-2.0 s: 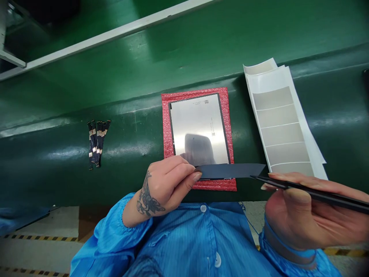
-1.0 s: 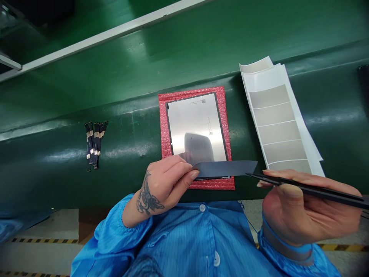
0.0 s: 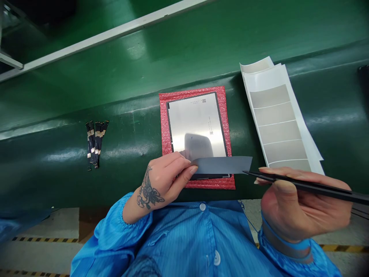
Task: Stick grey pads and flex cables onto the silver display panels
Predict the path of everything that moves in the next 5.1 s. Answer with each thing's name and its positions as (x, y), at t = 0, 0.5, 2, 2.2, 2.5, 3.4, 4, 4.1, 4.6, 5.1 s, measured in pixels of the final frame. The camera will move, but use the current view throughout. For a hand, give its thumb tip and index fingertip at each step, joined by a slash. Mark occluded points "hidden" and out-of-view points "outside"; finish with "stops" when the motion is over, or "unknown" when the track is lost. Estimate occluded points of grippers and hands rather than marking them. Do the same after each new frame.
grey adhesive pad: (221, 165) (222, 164) (212, 162) (212, 167) stops
black tweezers: (307, 186) (305, 185) (281, 176) (270, 178) (262, 179) stops
left hand: (194, 167)/(191, 174) (195, 167)/(192, 174) (193, 165)/(189, 174) (194, 169)/(190, 179) (195, 171)/(189, 181) (197, 171)/(191, 179) stops
right hand: (269, 174)/(297, 172) (271, 174)/(298, 172) (248, 169)/(260, 166) (243, 173)/(248, 169) (240, 175)/(241, 173) stops

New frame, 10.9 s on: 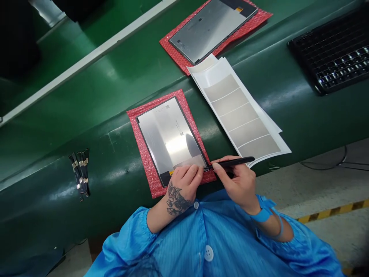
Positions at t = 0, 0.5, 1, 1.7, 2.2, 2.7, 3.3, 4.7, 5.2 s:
grey adhesive pad: (195, 162) (190, 169) stops
black tweezers: (229, 163) (247, 168) (213, 183) (196, 185) (225, 182) (225, 177) (231, 175) (163, 161) (172, 158)
black flex cable: hidden hidden hidden hidden (80, 171) (77, 174) (73, 174) (156, 152) (170, 144)
left hand: (198, 176)/(205, 168) (199, 178)/(205, 166) (196, 192)/(185, 166) (145, 192)/(141, 180) (84, 181)/(80, 182) (77, 187)/(80, 183) (72, 186)/(75, 186) (147, 188)/(161, 186) (167, 182)/(173, 171)
right hand: (214, 164)/(215, 163) (228, 165)/(227, 164) (211, 175)/(208, 187) (192, 180)/(193, 192) (217, 176)/(221, 184) (217, 172)/(221, 180) (223, 170)/(225, 179) (148, 174)/(161, 172) (164, 165)/(171, 167)

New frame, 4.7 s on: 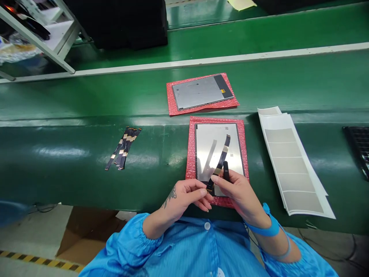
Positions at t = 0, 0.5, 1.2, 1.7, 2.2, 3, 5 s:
black tweezers: (226, 171) (222, 171) (217, 176) (216, 176) (216, 177) (215, 172) (271, 188)
silver display panel on red bubble wrap: (202, 92) (202, 92) (202, 92) (202, 92) (202, 92) (202, 92) (123, 60)
left hand: (210, 189)/(207, 192) (207, 190)/(211, 183) (205, 194)/(211, 189) (204, 194)/(211, 189) (204, 194)/(212, 188) (207, 197)/(211, 184) (100, 50)/(98, 36)
right hand: (210, 176)/(212, 179) (213, 174)/(216, 179) (213, 177)/(213, 181) (213, 177)/(213, 182) (212, 178)/(213, 183) (213, 176)/(216, 175) (255, 175)/(258, 178)

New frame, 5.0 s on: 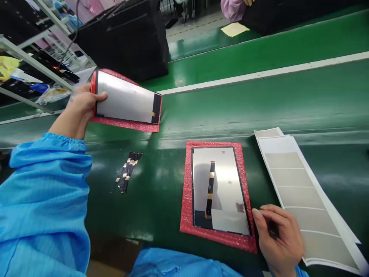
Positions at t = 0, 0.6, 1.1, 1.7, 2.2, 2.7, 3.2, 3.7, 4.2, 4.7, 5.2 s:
black tweezers: (272, 229) (251, 247) (218, 263) (211, 253) (216, 257) (245, 266) outside (294, 258) (291, 256) (287, 238) (281, 224)
silver display panel on red bubble wrap: (127, 100) (134, 232) (169, 199) (170, 188) (164, 185) (165, 183) (158, 182) stops
left hand: (109, 97)/(108, 87) (82, 196)/(118, 150) (168, 169)/(176, 160) (170, 162)/(173, 157) (163, 161)/(168, 156) (163, 159)/(165, 154) (160, 158)/(163, 153) (184, 199)/(188, 190) (211, 238)/(217, 228) (204, 240)/(213, 234) (193, 217)/(199, 203)
right hand: (253, 210)/(257, 214) (232, 238)/(218, 230) (201, 258)/(205, 268) (193, 249)/(184, 254) (198, 251)/(193, 238) (225, 249)/(223, 247) (290, 252)/(273, 247) (286, 253)/(270, 237) (266, 241)/(264, 230) (266, 230)/(272, 223) (264, 217)/(272, 217)

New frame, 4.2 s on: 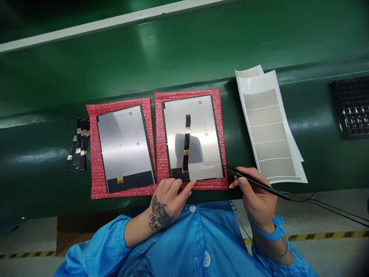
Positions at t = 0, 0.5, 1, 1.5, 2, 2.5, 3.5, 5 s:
grey adhesive pad: (205, 171) (205, 171) (205, 171) (205, 171) (205, 171) (205, 171) (216, 170) (213, 173)
black tweezers: (257, 184) (255, 171) (252, 160) (253, 163) (253, 161) (250, 160) (248, 168) (298, 209)
left hand: (188, 189)/(194, 179) (182, 192)/(190, 185) (170, 176)/(175, 161) (170, 174)/(175, 158) (170, 174)/(176, 158) (170, 175)/(177, 161) (218, 173)/(214, 153) (212, 164)/(214, 169)
right hand: (237, 178)/(236, 170) (238, 170)/(244, 162) (238, 158)/(244, 157) (235, 162)/(243, 158) (237, 160)/(243, 157) (235, 159)/(241, 157) (231, 167)/(238, 164) (257, 188)/(256, 185)

